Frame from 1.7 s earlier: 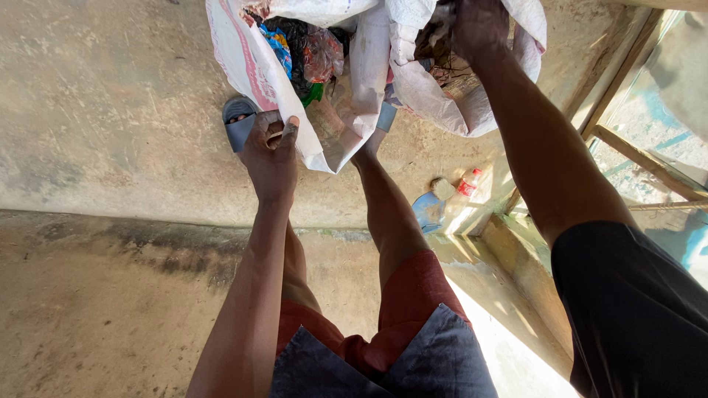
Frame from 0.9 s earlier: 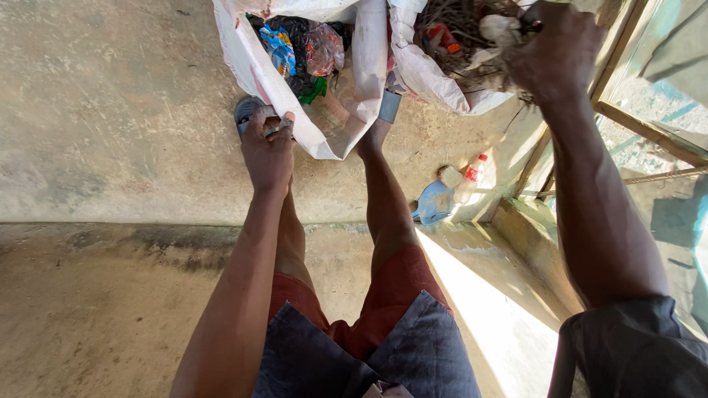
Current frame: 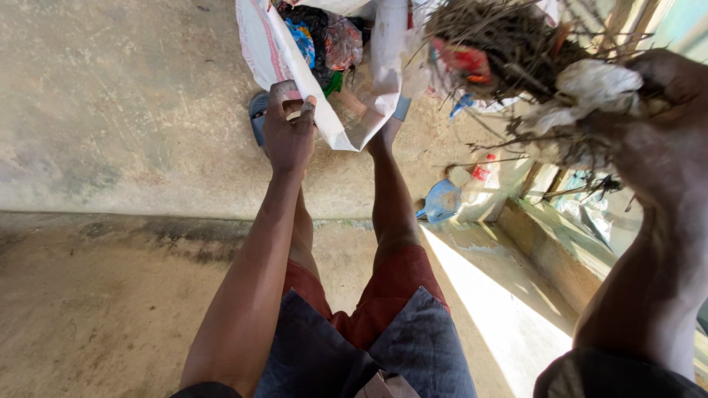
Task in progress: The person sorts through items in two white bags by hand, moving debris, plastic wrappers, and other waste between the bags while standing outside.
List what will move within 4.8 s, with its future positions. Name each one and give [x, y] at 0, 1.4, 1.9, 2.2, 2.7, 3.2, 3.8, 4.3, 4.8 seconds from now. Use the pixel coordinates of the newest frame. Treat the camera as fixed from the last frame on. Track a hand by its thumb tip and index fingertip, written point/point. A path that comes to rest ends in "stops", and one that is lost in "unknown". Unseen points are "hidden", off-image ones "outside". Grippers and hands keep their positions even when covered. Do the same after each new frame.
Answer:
white woven sack with red stripe: [326, 64] [314, 59] [290, 60] [245, 63] [275, 54] [248, 55] [318, 78] [337, 68] [323, 63]
bunch of dry twigs and scraps: [531, 77] [303, 65] hidden hidden hidden hidden [337, 20] stops
left hand: [312, 96]/[300, 85] [288, 18]/[285, 8] [269, 38]/[265, 29] [219, 68]/[164, 54] [281, 129]/[280, 131] [255, 111]/[222, 117] [242, 53]/[242, 41] [297, 80]/[265, 77] [321, 135]/[275, 133]
right hand: [598, 89]/[597, 95] [297, 95]/[293, 56] unknown

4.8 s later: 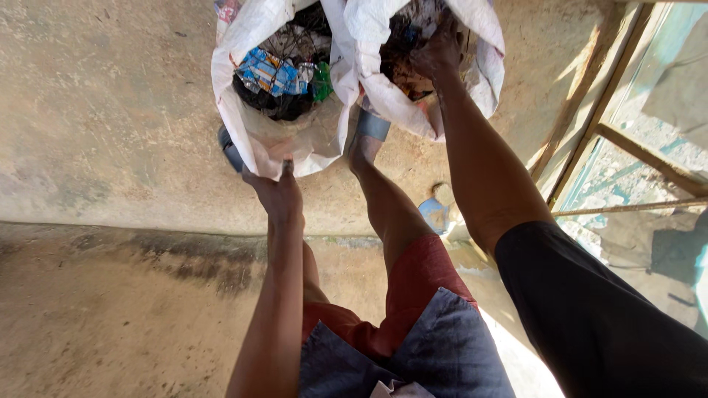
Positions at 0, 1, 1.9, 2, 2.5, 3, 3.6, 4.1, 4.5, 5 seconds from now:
white woven sack with red stripe: [285, 83] [292, 78] [292, 78] [292, 78] [306, 79] [294, 81] [286, 82] [297, 79] [298, 82] [297, 84]
mud-stained white wrapper: [420, 22] [455, 59] [424, 73] [439, 76] [504, 104] [445, 102] [312, 73] [289, 66] [228, 67] [228, 67]
left hand: [289, 153]/[244, 152] [334, 171]/[324, 182] [350, 137]/[344, 116] [321, 128]/[309, 104] [267, 50]/[235, 16] [259, 78]/[233, 52] [252, 73]/[254, 55] [260, 80]/[261, 61] [261, 75]/[262, 55] [255, 77]/[257, 55]
right hand: [407, 37]/outside [432, 35]/[448, 25] [443, 77]/[462, 41] [466, 83]/[481, 53] [552, 117]/[567, 93] [518, 98]/[539, 66] [311, 76]/[318, 55] [280, 106]/[272, 96] [386, 49]/[398, 50] [405, 47]/[402, 40]

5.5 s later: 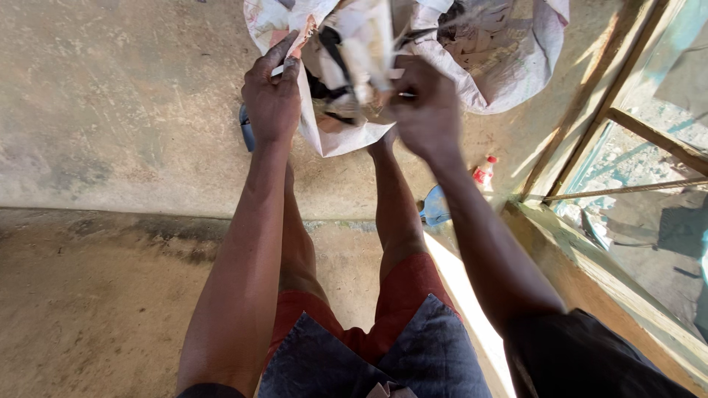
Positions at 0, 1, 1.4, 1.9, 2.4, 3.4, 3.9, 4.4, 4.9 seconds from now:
white woven sack with red stripe: [326, 72] [326, 72] [307, 63] [300, 78] [355, 78] [346, 52] [342, 57] [348, 60] [366, 63]
mud-stained white wrapper: [330, 72] [343, 40] [345, 38] [348, 36] stops
dirty white paper scrap: [365, 53] [352, 33] hidden hidden hidden hidden hidden hidden hidden
small crumpled black plastic: hidden hidden hidden hidden hidden [428, 24] [425, 33] [509, 41] [330, 65]
left hand: [294, 61]/[294, 39] [297, 68]/[298, 52] [277, 78]/[276, 57] [262, 65]/[255, 48] outside/[335, 3] [317, 89]/[272, 63] [314, 89]/[272, 70] [312, 91]/[281, 71] [307, 81]/[306, 62]
right hand: [400, 92]/[398, 94] [316, 87]/[320, 47] [296, 37]/[305, 12] [302, 57]/[310, 42] [393, 91]/[419, 100] [431, 24]/[449, 4] [434, 24]/[445, 8] [532, 52]/[546, 40] [370, 85]/[384, 62]

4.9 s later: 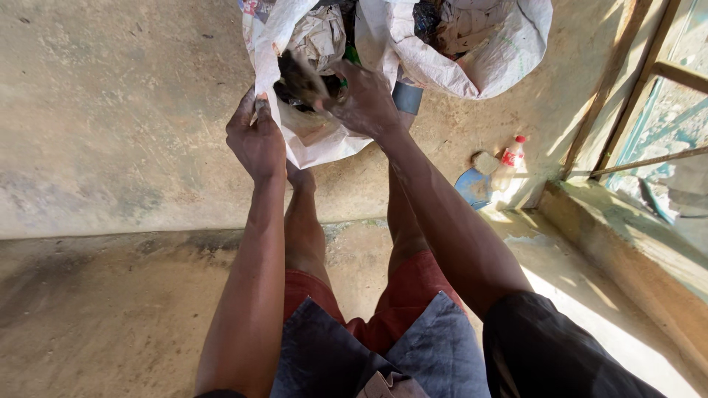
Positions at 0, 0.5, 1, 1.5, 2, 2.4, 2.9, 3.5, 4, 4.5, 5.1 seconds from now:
white woven sack with red stripe: [315, 75] [300, 79] [293, 77] [287, 82] [303, 86] [294, 89] [277, 93] [284, 93] [284, 94] [285, 96] [303, 103]
small crumpled black plastic: [301, 80] [286, 98] [286, 98] [286, 98] [286, 98] hidden hidden hidden hidden hidden hidden
muddy black plastic bag: [426, 20] [412, 28] [407, 33] [440, 34] [304, 90] [245, 113] stops
black plastic with colourful wrappers: hidden hidden hidden hidden hidden hidden hidden hidden [399, 16] [410, 30] [355, 90]
left hand: [261, 104]/[258, 86] [257, 113]/[253, 98] [247, 110]/[247, 101] [245, 118]/[239, 104] [257, 110]/[253, 97] [249, 116]/[245, 105] [238, 103]/[229, 98] [240, 107]/[235, 97] [241, 113]/[236, 98] [239, 111]/[233, 98] [263, 83]/[241, 56]
right hand: [320, 97]/[332, 71] [412, 11]/outside [401, 31]/[415, 19] [459, 53]/[479, 2] [322, 106]/[335, 87] [357, 32]/[352, 27] [405, 16]/outside [400, 3]/outside outside outside [425, 68]/[410, 48]

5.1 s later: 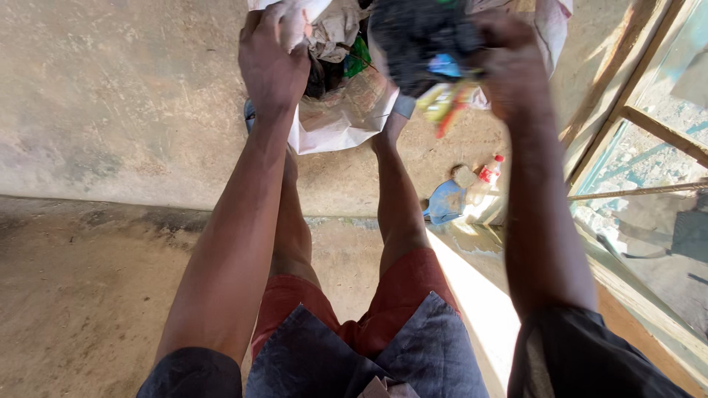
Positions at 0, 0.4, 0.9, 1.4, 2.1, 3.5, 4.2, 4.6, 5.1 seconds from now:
white woven sack with red stripe: [335, 69] [333, 75] [328, 63] [313, 63] [332, 69] [333, 53] stops
white woven sack with rolled rim: [503, 44] [503, 44] [503, 44] [503, 44] [503, 44] [472, 51] [524, 51] [519, 53] [517, 52]
black plastic with colourful wrappers: [426, 53] [327, 60] stops
small red plastic wrapper: hidden hidden [449, 21] [434, 31] [303, 92] stops
white plastic bag with purple print: hidden hidden hidden hidden hidden [470, 30] [492, 35] [471, 47] [481, 37]
left hand: [298, 38]/[283, 2] [292, 33]/[286, 10] [293, 67]/[265, 41] [283, 65]/[252, 43] [282, 31]/[276, 5] [346, 42]/[317, 1] [443, 48]/[410, 17] [441, 61]/[428, 26] [453, 65]/[441, 26]
right hand: [471, 57]/[464, 33] [345, 44]/[361, 27] [450, 5]/outside [469, 21]/outside [404, 30]/[393, 16] [491, 15]/[488, 14] [509, 52]/[511, 47] [476, 25]/[496, 12] [492, 45]/[500, 30]

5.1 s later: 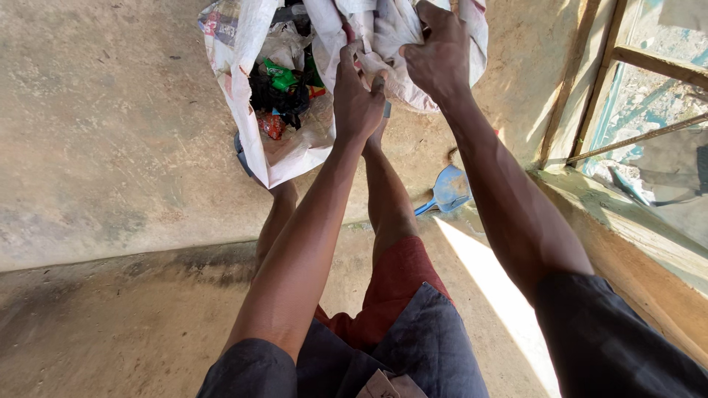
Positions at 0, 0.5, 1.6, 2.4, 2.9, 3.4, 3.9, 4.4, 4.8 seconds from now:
white woven sack with red stripe: [274, 88] [274, 88] [266, 86] [264, 88] [264, 88] [264, 88] [271, 94] [269, 89] [243, 94]
white woven sack with rolled rim: [415, 55] [417, 76] [379, 32] stops
white plastic bag with purple print: [400, 39] [444, 51] [480, 104] [483, 135] [380, 160] [318, 125] [279, 135] [287, 130] hidden
left hand: [381, 74]/[356, 43] [387, 80]/[358, 53] [252, 102]/[201, 74] [435, 152]/[417, 147] [361, 201]/[355, 191] [308, 175]/[325, 159] [275, 161]/[262, 162] [231, 99]/[226, 86] [231, 125]/[227, 117]
right hand: [410, 45]/[413, 29] [487, 76]/[500, 67] [584, 174]/[602, 127] [610, 224]/[594, 197] [519, 243]/[483, 240] [337, 211]/[318, 211] [272, 105]/[281, 88] [268, 149]/[263, 112] [249, 108]/[247, 89]

